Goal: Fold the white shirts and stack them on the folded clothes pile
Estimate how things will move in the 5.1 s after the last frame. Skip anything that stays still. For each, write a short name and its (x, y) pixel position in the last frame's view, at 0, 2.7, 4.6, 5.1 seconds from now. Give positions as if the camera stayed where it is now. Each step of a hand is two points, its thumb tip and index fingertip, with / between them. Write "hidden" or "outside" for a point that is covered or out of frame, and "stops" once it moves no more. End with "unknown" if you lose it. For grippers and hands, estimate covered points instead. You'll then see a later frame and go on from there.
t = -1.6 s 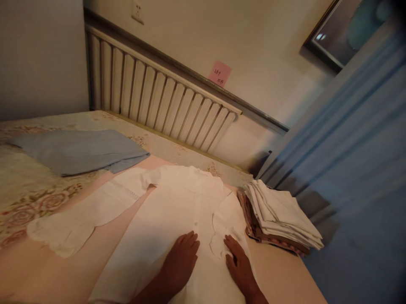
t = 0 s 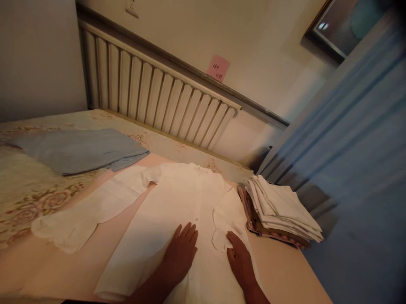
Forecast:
white long-sleeved button shirt: (181, 217) (184, 217) (178, 216) (176, 210)
right hand: (232, 249)/(228, 234) (188, 273)/(181, 272) (208, 249)/(205, 247) (208, 182)/(206, 177)

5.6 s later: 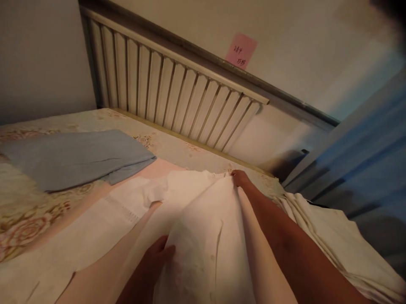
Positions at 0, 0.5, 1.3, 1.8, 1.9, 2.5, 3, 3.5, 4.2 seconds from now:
white long-sleeved button shirt: (193, 236) (199, 233) (190, 243) (189, 244) (188, 243) (184, 250) (188, 248) (186, 257) (189, 257)
left hand: (176, 245)/(181, 237) (171, 257)/(179, 239) (152, 241)/(157, 230) (150, 253)/(152, 248) (145, 254)/(147, 249) (143, 251)/(148, 240) (141, 247)/(148, 237) (144, 249)/(151, 238) (146, 250)/(151, 234)
right hand: (228, 171)/(230, 169) (238, 188)/(237, 184) (224, 225)/(226, 211) (225, 224)/(226, 212) (225, 224)/(226, 212) (217, 238)/(214, 225) (152, 266)/(145, 252) (209, 287)/(198, 284) (232, 285)/(224, 261)

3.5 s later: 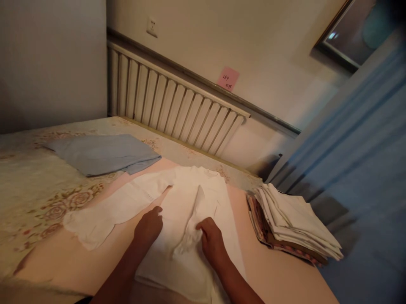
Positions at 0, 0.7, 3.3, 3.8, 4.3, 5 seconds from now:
white long-sleeved button shirt: (188, 220) (190, 221) (209, 225) (210, 223) (204, 220) (204, 220)
left hand: (158, 216)/(162, 211) (160, 217)/(162, 209) (187, 246)/(200, 237) (192, 256)/(200, 250) (181, 222)/(182, 218) (183, 224)/(185, 219)
right hand: (204, 232)/(197, 230) (219, 235)/(214, 223) (248, 199)/(248, 200) unknown

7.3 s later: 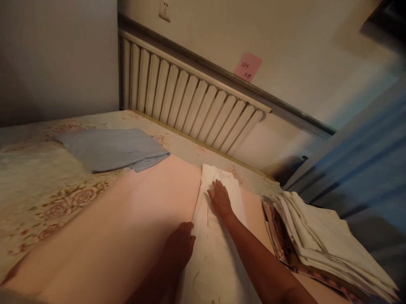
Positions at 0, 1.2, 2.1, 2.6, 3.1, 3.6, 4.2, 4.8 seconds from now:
white long-sleeved button shirt: (217, 230) (226, 242) (231, 246) (230, 263) (235, 274) (232, 270) (238, 280) (233, 256)
left hand: (191, 237)/(193, 229) (188, 265)/(189, 247) (180, 284)/(184, 265) outside/(179, 297) outside/(183, 280) (187, 273)/(208, 267) outside/(223, 298) (212, 266)/(206, 271)
right hand: (209, 193)/(212, 185) outside/(230, 276) outside outside outside outside outside (270, 273)/(256, 283)

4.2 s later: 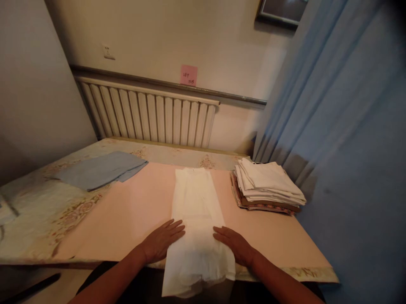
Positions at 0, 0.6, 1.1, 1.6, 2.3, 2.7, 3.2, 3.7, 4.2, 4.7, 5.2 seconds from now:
white long-sleeved button shirt: (197, 223) (193, 211) (194, 214) stops
left hand: (175, 246)/(187, 234) (176, 218)/(178, 226) (165, 235)/(168, 234) (171, 231)/(170, 217) (190, 226)/(190, 214) (190, 226)/(190, 214) (189, 226)/(190, 214) (189, 226)/(190, 214) (171, 237)/(168, 227) (160, 254)/(160, 259) (164, 251)/(165, 246)
right hand: (222, 250)/(213, 236) (217, 213)/(214, 223) (224, 233)/(224, 236) (225, 232)/(224, 236) (226, 233)/(222, 232) (226, 232)/(222, 229) (230, 232)/(229, 227) (197, 231)/(192, 222) stops

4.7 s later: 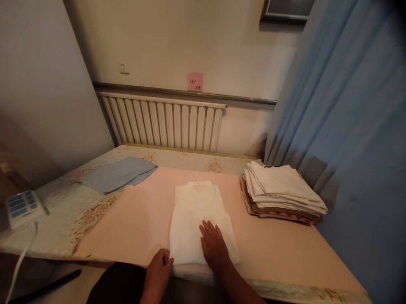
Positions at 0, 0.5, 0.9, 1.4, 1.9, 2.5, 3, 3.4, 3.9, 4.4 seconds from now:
left hand: (168, 258)/(167, 263) (171, 256)/(173, 250) (170, 260)/(173, 248) (165, 255)/(167, 246) (195, 233)/(198, 222) (193, 232)/(193, 218) (185, 232)/(186, 219) stops
right hand: (204, 238)/(199, 227) (204, 238)/(200, 227) (204, 238)/(200, 228) (204, 238)/(200, 227) (205, 238)/(200, 227) (214, 238)/(211, 225) stops

